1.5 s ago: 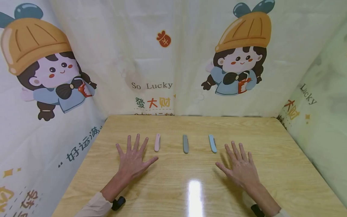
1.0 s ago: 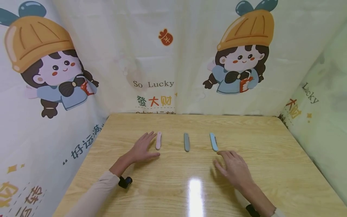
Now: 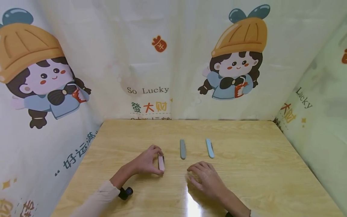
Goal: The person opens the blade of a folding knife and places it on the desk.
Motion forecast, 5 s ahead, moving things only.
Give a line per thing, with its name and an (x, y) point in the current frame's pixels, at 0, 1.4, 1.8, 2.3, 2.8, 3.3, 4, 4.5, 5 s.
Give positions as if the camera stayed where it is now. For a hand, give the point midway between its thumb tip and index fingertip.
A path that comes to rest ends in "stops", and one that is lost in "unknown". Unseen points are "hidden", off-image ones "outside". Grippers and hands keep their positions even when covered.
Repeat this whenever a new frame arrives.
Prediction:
pink folding knife: (161, 163) (179, 183) (179, 182) (180, 180) (179, 177) (182, 182) (184, 178) (180, 171) (179, 170)
left hand: (163, 167) (182, 174) (180, 173) (179, 170) (177, 168) (179, 179) (176, 178) (172, 177) (172, 177)
right hand: (188, 177) (182, 178) (184, 176) (183, 172) (188, 169) (188, 169) (195, 164) stops

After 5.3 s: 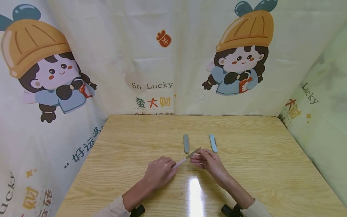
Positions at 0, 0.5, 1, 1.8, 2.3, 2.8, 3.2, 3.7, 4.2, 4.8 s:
pink folding knife: (184, 160) (175, 146) (165, 140) (164, 138) stops
gray-green folding knife: (186, 143) (186, 143) (186, 143) (186, 143) (186, 143) (186, 143) (186, 143) (186, 144) (191, 153) (190, 164)
left hand: (175, 168) (169, 155) (164, 147) (163, 142) (163, 140) (180, 141) (188, 143) (189, 144) (193, 153) (193, 162)
right hand: (198, 154) (193, 165) (194, 170) (191, 174) (191, 175) (191, 175) (191, 175) (192, 171) (195, 162) (194, 172)

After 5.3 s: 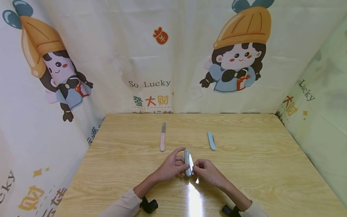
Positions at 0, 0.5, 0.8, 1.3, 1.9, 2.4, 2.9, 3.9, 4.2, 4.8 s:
gray-green folding knife: (188, 163) (186, 163) (186, 161) (184, 158) (182, 160) (182, 160) (185, 161) (188, 164) (184, 161) (181, 160)
left hand: (187, 159) (185, 159) (185, 158) (183, 155) (181, 158) (181, 160) (183, 157) (182, 157) (178, 153) (177, 152)
right hand: (193, 171) (194, 170) (196, 168) (195, 168) (198, 164) (198, 161) (187, 176) (196, 162) (196, 167) (186, 180)

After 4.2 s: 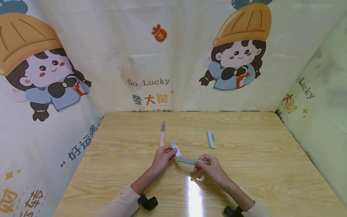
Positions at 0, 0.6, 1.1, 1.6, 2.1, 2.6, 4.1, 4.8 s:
gray-green folding knife: (183, 160) (181, 158) (183, 154) (184, 146) (184, 138) (183, 136) stops
left hand: (177, 152) (176, 150) (179, 150) (185, 148) (185, 139) (182, 140) (187, 158) (200, 175)
right hand: (196, 165) (185, 179) (186, 172) (187, 167) (190, 173) (191, 175) (204, 151) (209, 141)

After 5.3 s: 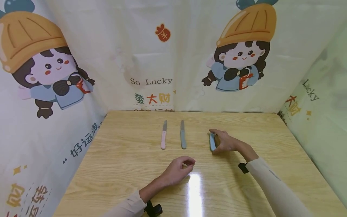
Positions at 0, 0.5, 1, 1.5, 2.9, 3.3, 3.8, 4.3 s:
light blue folding knife: (213, 142) (204, 157) (200, 168) (197, 169) (195, 168) (194, 169) (193, 169) (198, 170)
left hand: (195, 166) (198, 166) (200, 171) (197, 164) (194, 160) (194, 158) (192, 158) (197, 170)
right hand: (211, 142) (203, 156) (198, 164) (200, 159) (198, 165) (196, 163) (198, 163) (200, 161)

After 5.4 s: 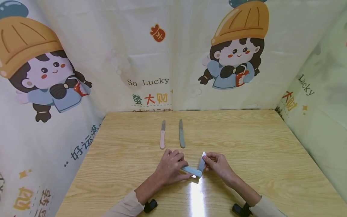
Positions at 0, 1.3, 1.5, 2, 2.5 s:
light blue folding knife: (195, 171) (196, 164) (197, 162) (196, 155) (199, 140)
left hand: (189, 173) (191, 173) (192, 174) (196, 165) (194, 167)
right hand: (203, 159) (207, 153) (206, 151) (195, 155) (199, 140)

